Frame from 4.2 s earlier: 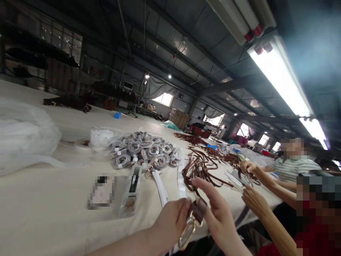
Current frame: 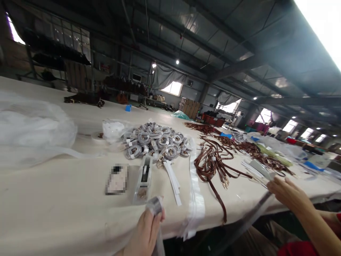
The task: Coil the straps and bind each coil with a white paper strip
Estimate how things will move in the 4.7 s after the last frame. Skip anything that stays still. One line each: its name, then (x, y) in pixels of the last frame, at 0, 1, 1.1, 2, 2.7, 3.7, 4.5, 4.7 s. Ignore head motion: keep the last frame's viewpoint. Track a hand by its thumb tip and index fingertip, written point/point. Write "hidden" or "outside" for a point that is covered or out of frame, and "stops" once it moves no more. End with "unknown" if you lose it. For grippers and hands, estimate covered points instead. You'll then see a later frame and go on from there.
brown strap in translucent sleeve: (155, 210) (153, 214) (157, 223) (161, 224) (160, 206) (159, 228) outside outside
left hand: (158, 219)/(164, 213) (156, 212)/(160, 212) (162, 231)/(162, 224) (158, 199)/(168, 216) (160, 206)/(163, 201) (162, 249)/(162, 235) (164, 255)/outside (162, 237)/outside

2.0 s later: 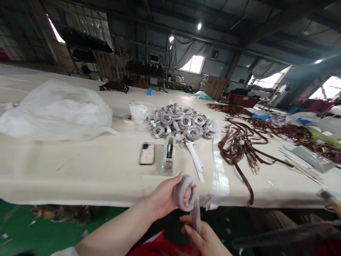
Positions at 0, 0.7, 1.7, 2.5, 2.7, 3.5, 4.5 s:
brown strap in translucent sleeve: (186, 193) (185, 179) (184, 196) (182, 229) (186, 226) (186, 241) hidden
left hand: (184, 173)/(194, 189) (185, 179)/(188, 176) (188, 212)/(186, 202) (190, 218)/(181, 235) (187, 203)/(186, 234) (187, 218)/(190, 221) (178, 229)/(171, 236)
right hand: (187, 227)/(181, 221) (189, 227)/(177, 215) (216, 235)/(212, 223) (198, 231)/(189, 233) unknown

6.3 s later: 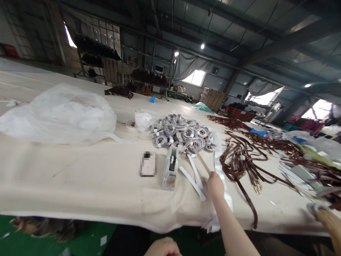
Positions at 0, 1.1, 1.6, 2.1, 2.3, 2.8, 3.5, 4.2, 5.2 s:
white paper strip: (204, 164) outside hidden hidden hidden outside outside outside (181, 237)
white paper strip with tan back: (204, 164) outside hidden hidden hidden outside outside outside (198, 181)
left hand: outside outside outside (190, 255)/outside outside (195, 253)/outside outside outside (181, 255)/outside
right hand: (206, 173)/(208, 173) outside unknown

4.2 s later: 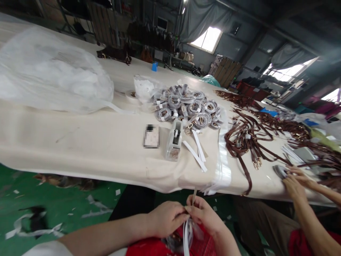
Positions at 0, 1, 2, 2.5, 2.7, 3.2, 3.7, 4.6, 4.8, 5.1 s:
brown strap in translucent sleeve: (178, 235) hidden (180, 233) (180, 233) (180, 235) (186, 241) (185, 241) (186, 232) stops
white paper strip: (186, 236) (181, 197) (225, 241) (211, 230) (207, 226) (197, 217) (184, 235) (186, 235) (186, 236) (188, 228)
white paper strip with tan back: (191, 224) (201, 154) stops
left hand: (188, 215)/(186, 222) (181, 210)/(178, 219) (184, 210)/(186, 217) (187, 211)/(190, 218) (187, 214)/(190, 222) (193, 229)/(187, 237) (192, 221)/(191, 228) (189, 215)/(191, 219) (189, 216)/(190, 219) (186, 217)/(190, 219)
right hand: (187, 208)/(191, 209) (201, 168)/(202, 154) (233, 245)/(228, 240) (195, 241)/(189, 231) (194, 233)/(187, 224) (194, 216)/(189, 228) (196, 213)/(195, 221) (191, 255)/(182, 244) (186, 246)/(183, 247) (184, 255)/outside

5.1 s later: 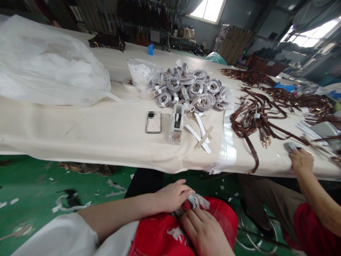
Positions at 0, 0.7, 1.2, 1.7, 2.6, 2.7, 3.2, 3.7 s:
brown strap in translucent sleeve: (190, 203) (190, 213) (192, 213) (191, 214) (192, 215) (192, 215) (184, 209) (186, 208)
white paper strip: (192, 201) (196, 193) (199, 193) (198, 194) (199, 195) (198, 196) (191, 204) (187, 207)
left hand: (191, 192)/(194, 195) (195, 200)/(187, 209) (195, 199)/(189, 209) (195, 200)/(189, 210) (194, 205)/(195, 192) (194, 205)/(195, 193) (188, 201)/(194, 200) (188, 198)/(193, 198)
right hand: (187, 221)/(183, 223) (197, 188)/(199, 194) (202, 188)/(201, 194) (197, 192)/(196, 196) (195, 198)/(197, 203) (195, 198)/(196, 203) (201, 212)/(187, 196) (202, 181)/(195, 177)

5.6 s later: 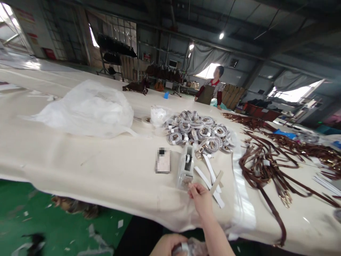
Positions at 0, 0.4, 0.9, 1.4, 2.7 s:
brown strap in translucent sleeve: hidden (188, 226) (195, 233) (195, 228) outside
white paper strip: hidden (190, 222) (196, 226) (194, 221) (193, 253)
piece of clear tape: (189, 186) (199, 228) (198, 233) hidden hidden
right hand: (190, 184)/(189, 191) (203, 229)/(200, 239) (201, 237)/(198, 251) (198, 245)/(192, 249) outside/(204, 254)

